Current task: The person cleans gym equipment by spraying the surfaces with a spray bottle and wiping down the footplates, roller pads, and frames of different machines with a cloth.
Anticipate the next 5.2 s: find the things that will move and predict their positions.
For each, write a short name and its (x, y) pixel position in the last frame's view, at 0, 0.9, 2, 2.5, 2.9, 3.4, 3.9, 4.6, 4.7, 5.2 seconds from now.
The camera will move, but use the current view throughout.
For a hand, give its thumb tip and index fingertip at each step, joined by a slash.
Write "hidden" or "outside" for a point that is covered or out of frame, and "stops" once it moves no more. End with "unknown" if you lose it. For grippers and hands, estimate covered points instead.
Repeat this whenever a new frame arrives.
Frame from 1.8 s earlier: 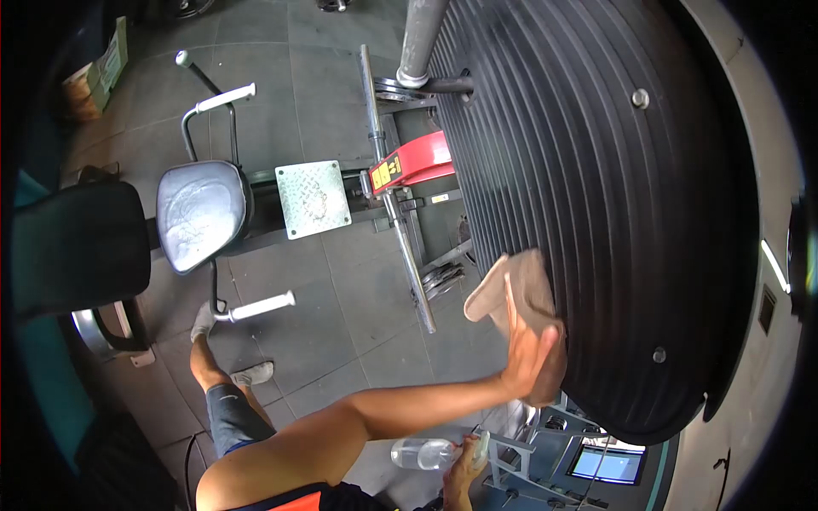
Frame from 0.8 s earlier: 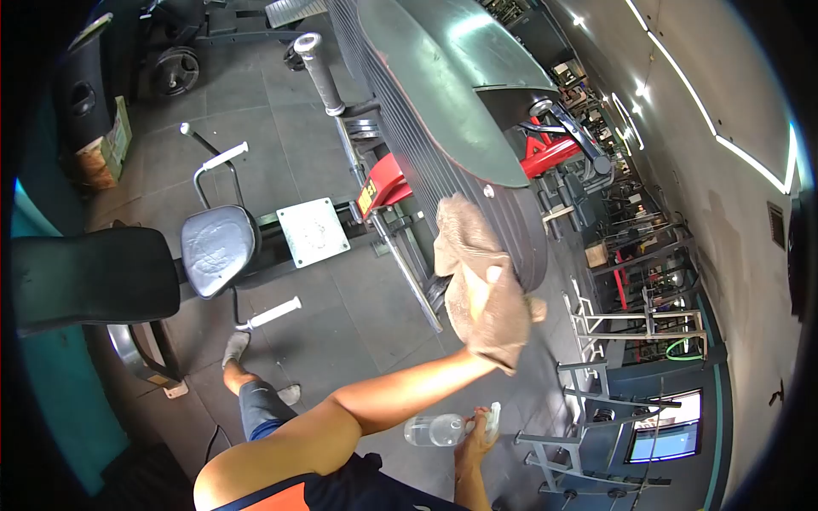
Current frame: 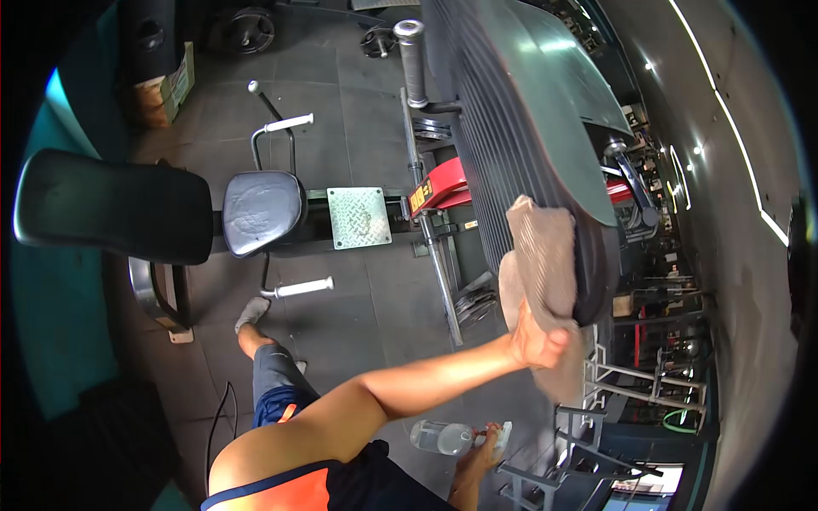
brown cleaning cloth: (544, 275) (455, 162) (437, 131) (462, 180) (457, 180) (457, 160) (466, 152) (491, 280) (501, 296) (504, 354)
clear spray bottle: (455, 438) (423, 373) (431, 205) (400, 377) (421, 419) (414, 389) (420, 435) (418, 451) (416, 451) (408, 438)
left hand: (564, 317)/(568, 271) (461, 143)/(464, 148) (456, 124)/(457, 125) (457, 153)/(471, 149) (455, 164)/(461, 162) (459, 145)/(461, 140) (484, 141)/(465, 128) (499, 233)/(499, 228) (524, 259)/(520, 247) (517, 371)/(564, 336)
right hand: (493, 428)/(495, 423) (456, 354)/(462, 351) (436, 190)/(444, 191) (420, 360)/(425, 362) (446, 402)/(449, 405) (440, 376)/(443, 379) (450, 425)/(453, 426) (449, 441)/(451, 440) (445, 440)/(447, 439) (430, 430)/(431, 427)

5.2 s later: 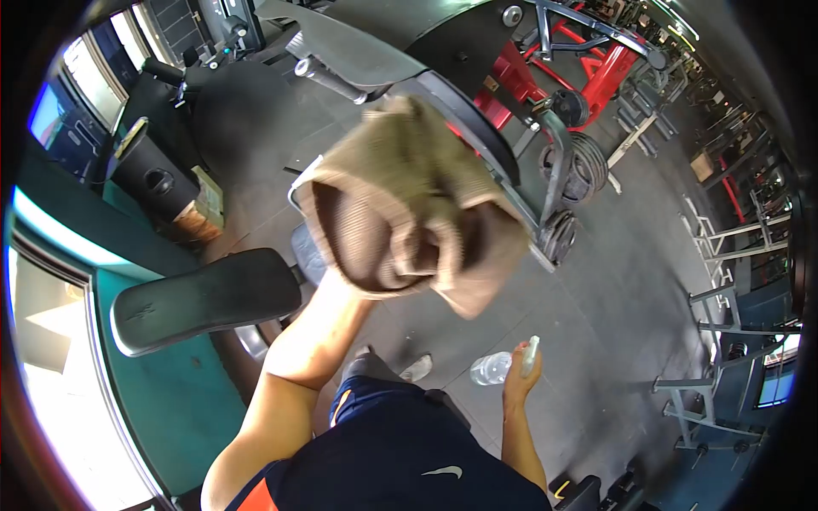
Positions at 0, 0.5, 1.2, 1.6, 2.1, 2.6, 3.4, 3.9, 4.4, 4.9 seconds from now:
brown cleaning cloth: (412, 204) (289, 347) (597, 386) (623, 373) (698, 279) (688, 192) (634, 97) (584, 51) (598, 60) (642, 102)
clear spray bottle: (501, 365) (427, 391) (582, 437) (642, 391) (699, 297) (694, 202) (641, 95) (588, 45) (608, 58) (658, 119)
left hand: (455, 219)/(448, 165) (323, 351)/(317, 324) (605, 383)/(611, 390) (633, 364)/(632, 370) (705, 267)/(702, 280) (686, 187)/(687, 195) (630, 85)/(628, 91) (588, 53)/(580, 51) (605, 71)/(604, 68) (658, 125)/(657, 126)
right hand: (518, 349)/(520, 347) (433, 378)/(435, 369) (575, 423)/(596, 422) (639, 384)/(644, 379) (698, 288)/(699, 289) (692, 199)/(692, 196) (639, 95)/(635, 93) (589, 44)/(584, 42) (606, 55)/(607, 57) (658, 113)/(662, 115)

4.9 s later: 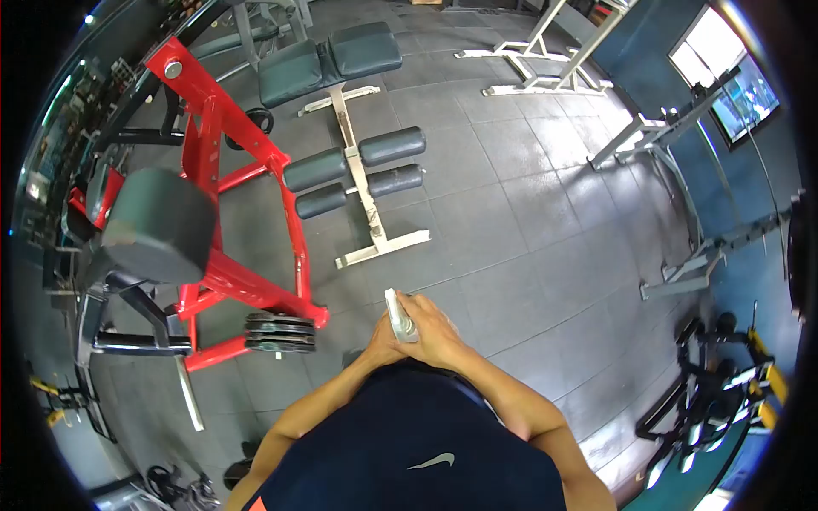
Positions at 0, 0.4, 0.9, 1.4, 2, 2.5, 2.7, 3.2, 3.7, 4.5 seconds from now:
brown cleaning cloth: (321, 302) (441, 216) (427, 154) (442, 111) (450, 104) (509, 86) (526, 93) (554, 111) (541, 174) (587, 244)
clear spray bottle: (403, 322) (440, 234) (429, 173) (462, 118) (483, 95) (522, 88) (541, 93) (568, 103) (567, 149) (614, 223)
white bench with green pads and rollers: (345, 128) (345, 128) (345, 128) (345, 128) (354, 130) (361, 133) (374, 127) (377, 123) (377, 123) (386, 128)
left hand: (423, 342)/(416, 314) (449, 221)/(438, 218) (431, 162)/(418, 166) (455, 113)/(442, 117) (474, 92)/(470, 105) (513, 85)/(515, 100) (534, 93)/(535, 103) (561, 108)/(562, 114) (562, 157)/(562, 165) (609, 236)/(607, 242)
right hand: (392, 336)/(399, 296) (495, 215)/(492, 196) (509, 135)/(506, 134) (444, 60)/(442, 58) (383, 38)/(367, 39) (384, 49)/(375, 52) (405, 49)/(393, 51) (399, 31)/(393, 30) (377, 154)/(364, 156) (400, 185)/(391, 184)

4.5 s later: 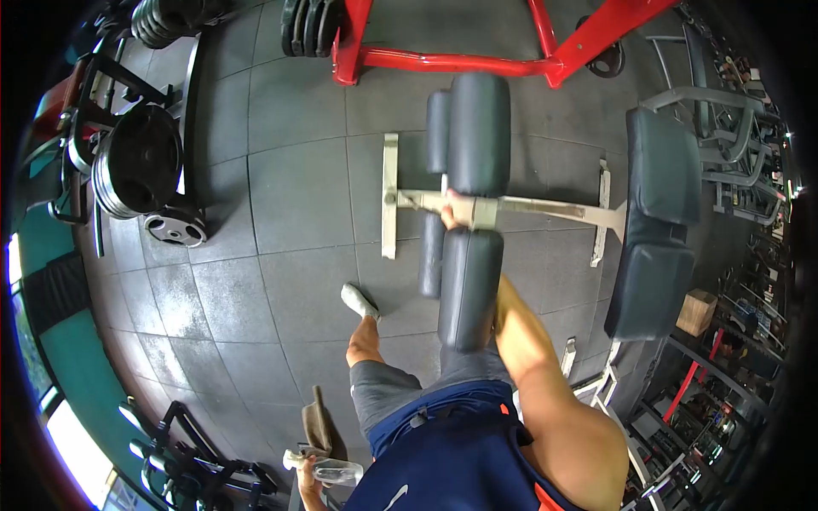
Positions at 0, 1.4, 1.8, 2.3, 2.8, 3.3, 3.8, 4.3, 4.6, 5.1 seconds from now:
brown cleaning cloth: (316, 428) (230, 443) (102, 288) hidden hidden hidden hidden hidden hidden hidden
clear spray bottle: (329, 470) (246, 458) (108, 349) (38, 160) hidden hidden hidden hidden hidden hidden
white bench with green pads and rollers: (556, 211) (523, 205) (523, 205) (523, 205) hidden hidden hidden hidden hidden hidden
left hand: (313, 459)/(311, 452) (242, 449)/(226, 435) (108, 336)/(90, 312) unknown
right hand: (448, 200)/(455, 187) (355, 310)/(367, 284) (143, 372)/(123, 302) (80, 117)/(85, 93) (121, 5)/(123, 6) unknown

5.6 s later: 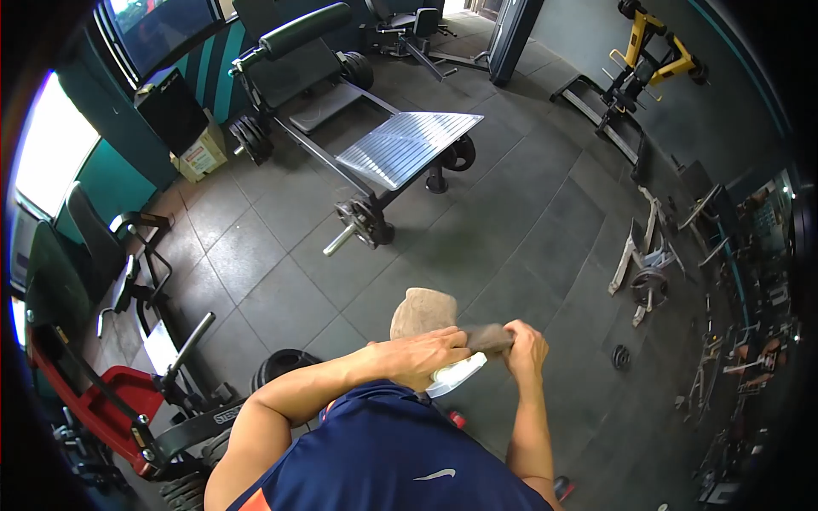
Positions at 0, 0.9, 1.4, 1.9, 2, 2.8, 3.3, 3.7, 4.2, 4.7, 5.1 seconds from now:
brown cleaning cloth: (437, 324) (597, 153) (550, 97) (531, 107) (530, 108) (495, 90) (407, 153) (432, 137) (400, 166) (421, 146) (440, 131)
clear spray bottle: (454, 377) (602, 151) (499, 105) (425, 198) (429, 195) (436, 158) (430, 208) (420, 231) (430, 216) (435, 190) (432, 160)
left hand: (436, 378)/(463, 359) (599, 158)/(606, 145) (496, 100)/(488, 97) (411, 180)/(409, 189) (417, 176)/(414, 186) (428, 148)/(427, 157) (416, 209)/(415, 214) (402, 231)/(398, 238) (410, 215)/(400, 225) (416, 189)/(410, 196) (417, 159)/(414, 165)
right hand: (507, 338)/(509, 331) (598, 154)/(601, 156) (542, 93)/(541, 91) (537, 99)/(538, 96) (535, 99)/(537, 96) (483, 96)/(478, 91) (391, 169)/(383, 163) (432, 145)/(418, 142) (394, 174)/(377, 174) (402, 158)/(397, 149) (442, 132)/(430, 129)

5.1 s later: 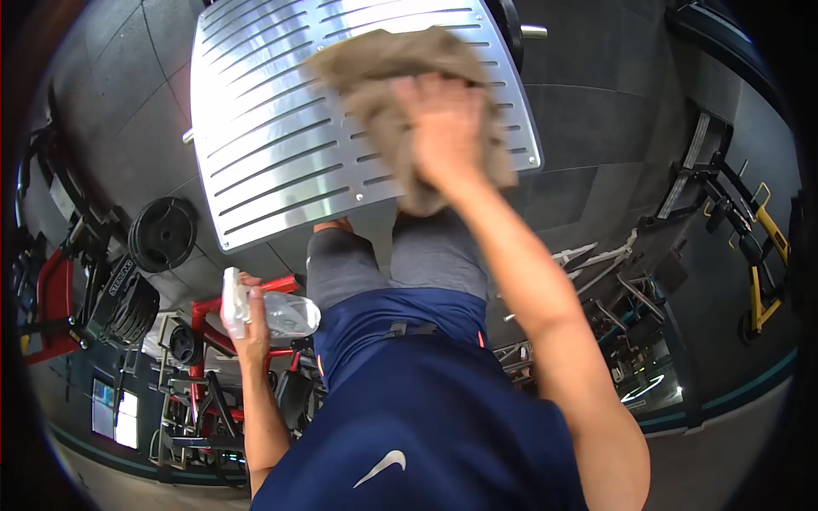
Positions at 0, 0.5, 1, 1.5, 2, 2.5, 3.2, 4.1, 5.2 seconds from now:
brown cleaning cloth: (415, 112) (286, 120) (478, 37) (239, 150) (269, 173) (293, 170) (242, 230) hidden (335, 158)
clear spray bottle: (275, 313) (285, 318) (285, 314) (264, 344) (269, 261) (269, 282) (299, 338) (66, 361) (282, 303)
left hand: (253, 289)/(250, 277) (272, 298)/(261, 284) (276, 296)/(272, 289) (264, 331)/(259, 324) (279, 232)/(257, 176) (280, 269)/(262, 245) (305, 335)/(308, 305) unknown
right hand: (418, 121)/(402, 84) (240, 155)/(228, 124) (461, 54)/(455, 15) (226, 184)/(203, 159) (340, 181)/(336, 143) (396, 168)/(414, 154) (359, 258)/(348, 218) unknown

